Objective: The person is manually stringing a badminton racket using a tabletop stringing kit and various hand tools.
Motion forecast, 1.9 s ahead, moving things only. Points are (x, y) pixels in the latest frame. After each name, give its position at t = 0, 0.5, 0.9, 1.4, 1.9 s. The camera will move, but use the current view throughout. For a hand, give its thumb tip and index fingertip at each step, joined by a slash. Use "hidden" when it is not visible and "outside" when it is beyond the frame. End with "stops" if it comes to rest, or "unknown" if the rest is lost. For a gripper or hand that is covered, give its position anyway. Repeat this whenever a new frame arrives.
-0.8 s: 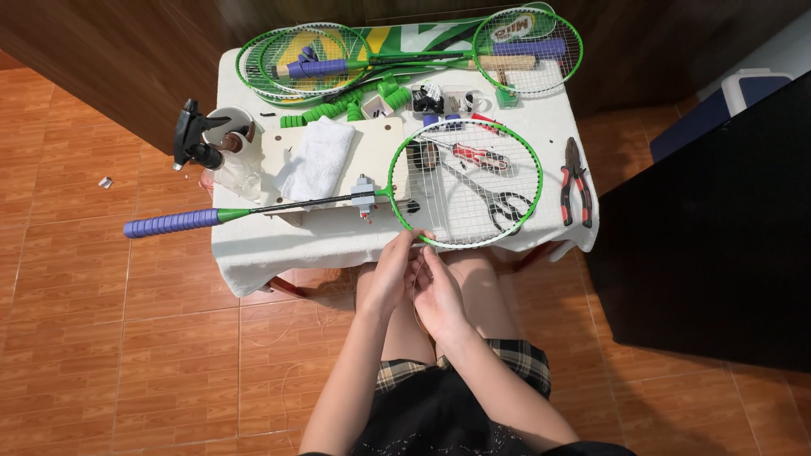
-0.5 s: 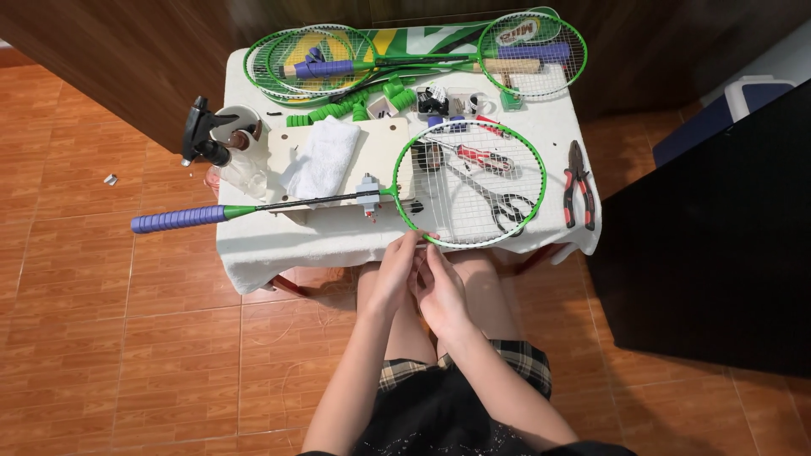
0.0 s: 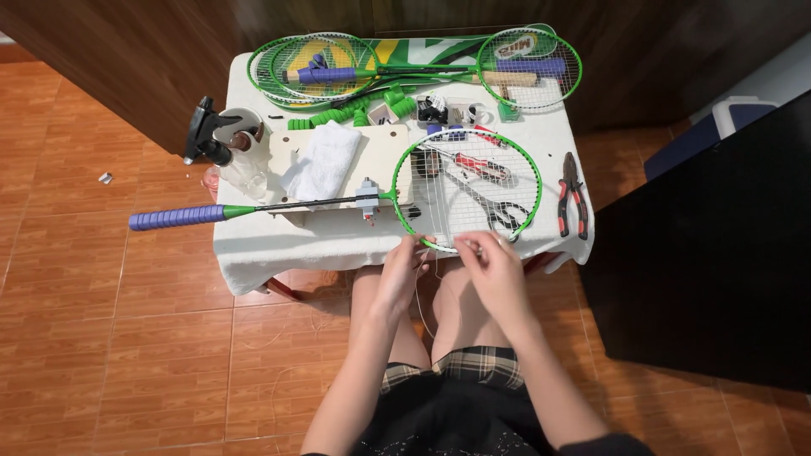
thin white racket string: (436, 262) (417, 283) (426, 281) (425, 272) (426, 269)
right hand: (453, 252)/(452, 243) (427, 228)/(430, 226) (421, 225)/(422, 224) (436, 211)/(431, 208) (433, 212)/(430, 211)

